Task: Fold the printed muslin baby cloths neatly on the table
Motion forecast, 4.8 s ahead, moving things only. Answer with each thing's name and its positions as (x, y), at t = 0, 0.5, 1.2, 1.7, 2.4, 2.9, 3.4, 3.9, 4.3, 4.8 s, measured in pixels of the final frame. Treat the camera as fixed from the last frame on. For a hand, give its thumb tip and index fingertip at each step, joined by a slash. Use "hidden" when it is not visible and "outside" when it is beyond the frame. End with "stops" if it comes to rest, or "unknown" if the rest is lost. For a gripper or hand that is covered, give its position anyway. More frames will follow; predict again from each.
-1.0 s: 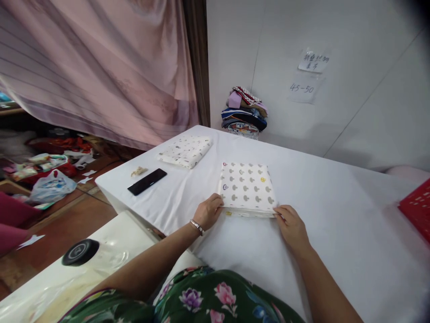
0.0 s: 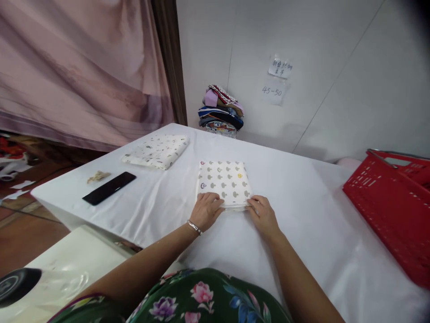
white mushroom-print muslin cloth: (224, 183) (224, 183) (224, 182) (224, 182) (222, 184) (221, 183) (224, 186) (233, 194) (235, 193) (231, 189)
left hand: (223, 207)/(224, 203) (225, 202)/(227, 202) (227, 205)/(228, 204) (226, 203)/(226, 205) (221, 207)/(225, 207) (210, 208)/(213, 210) (201, 192)/(199, 188) (200, 195)/(201, 186) (202, 188)/(206, 178) (196, 186)/(203, 177)
right hand: (251, 207)/(246, 201) (251, 204)/(246, 202) (251, 206)/(244, 203) (250, 203)/(244, 201) (246, 206)/(239, 203) (228, 213)/(224, 200) (231, 214)/(224, 201) (265, 213)/(256, 202) (252, 222)/(248, 206) (248, 225)/(245, 209)

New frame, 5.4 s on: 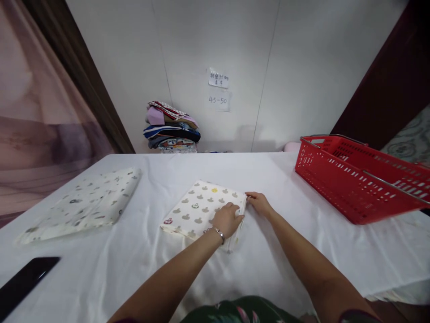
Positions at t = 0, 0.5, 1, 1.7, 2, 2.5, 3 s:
left hand: (242, 216)/(240, 210) (244, 205)/(239, 202) (242, 203)/(240, 204) (245, 217)/(242, 214) (251, 234)/(243, 213) (255, 250)/(243, 220) (218, 259)/(226, 239)
right hand: (248, 197)/(245, 194) (246, 197)/(243, 197) (246, 196)/(245, 197) (248, 198)/(243, 195) (231, 204)/(226, 191) (220, 208)/(217, 197) (224, 211)/(221, 204)

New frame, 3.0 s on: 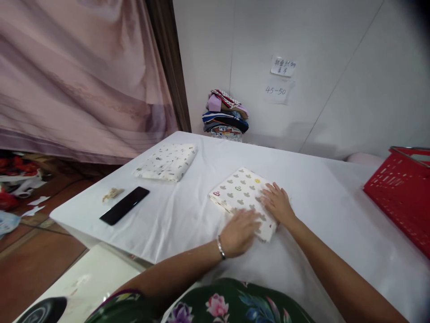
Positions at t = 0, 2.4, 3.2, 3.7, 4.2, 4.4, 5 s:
white mushroom-print muslin cloth: (245, 200) (253, 197) (244, 200) (244, 199) (247, 201) stops
left hand: (251, 238)/(262, 225) (245, 166)/(245, 167) (213, 223)/(225, 215) (224, 222)/(229, 218) (232, 205)/(233, 198) (236, 204)/(234, 194) (228, 195)/(226, 185)
right hand: (263, 200)/(260, 193) (280, 178)/(282, 172) (278, 229)/(272, 220) (275, 228)/(267, 224) (281, 203)/(277, 203) (272, 193)/(273, 198) (271, 191)/(272, 195)

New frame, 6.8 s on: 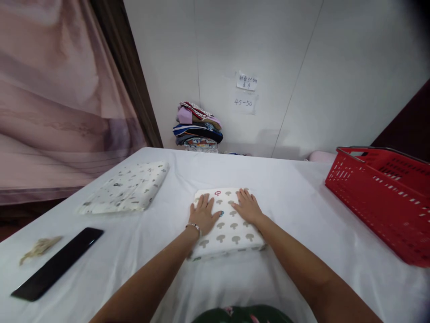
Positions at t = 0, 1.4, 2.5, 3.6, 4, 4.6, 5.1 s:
white mushroom-print muslin cloth: (226, 222) (217, 221) (198, 219) (195, 218) stops
right hand: (232, 204)/(237, 193) (241, 204)/(241, 198) (225, 237)/(222, 231) (234, 219)/(230, 217) (227, 216)/(224, 217) (230, 212)/(227, 214) (225, 213)/(228, 221)

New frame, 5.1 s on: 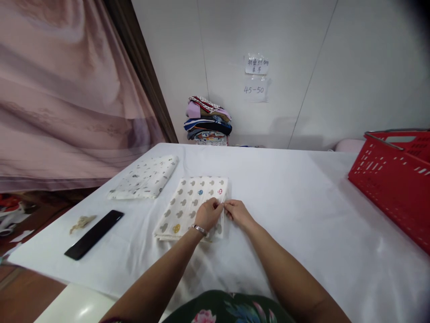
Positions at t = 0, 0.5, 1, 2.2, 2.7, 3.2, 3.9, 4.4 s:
left hand: (221, 205)/(219, 210) (220, 205)/(224, 203) (221, 206)/(225, 199) (228, 212)/(224, 197) (231, 215)/(225, 199) (237, 220)/(227, 201) (210, 288)/(218, 261) (158, 242)/(156, 227)
right hand: (224, 204)/(226, 211) (224, 207)/(225, 210) (225, 213)/(225, 216) (227, 212)/(225, 214) (230, 208)/(227, 210) (231, 209)/(229, 211) (203, 226)/(202, 209) (209, 246)/(201, 230)

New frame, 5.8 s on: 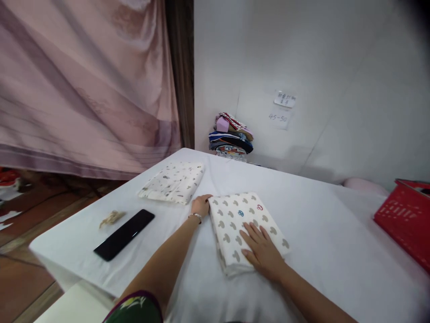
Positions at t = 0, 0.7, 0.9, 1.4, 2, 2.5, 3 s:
white mushroom-print muslin cloth: (245, 230) (242, 231) (242, 231) (243, 231) (252, 202) (248, 204) (249, 203)
left hand: (207, 201)/(213, 197) (237, 217)/(231, 205) (234, 215)/(229, 204) (225, 226)/(217, 219) (232, 190)/(225, 177) (261, 232)/(260, 217) (265, 234)/(266, 219)
right hand: (245, 252)/(239, 233) (247, 213)/(250, 201) (249, 213)/(251, 201) (266, 224)/(272, 214) (272, 207)/(281, 203) (270, 223)/(276, 217) (273, 228)/(276, 217)

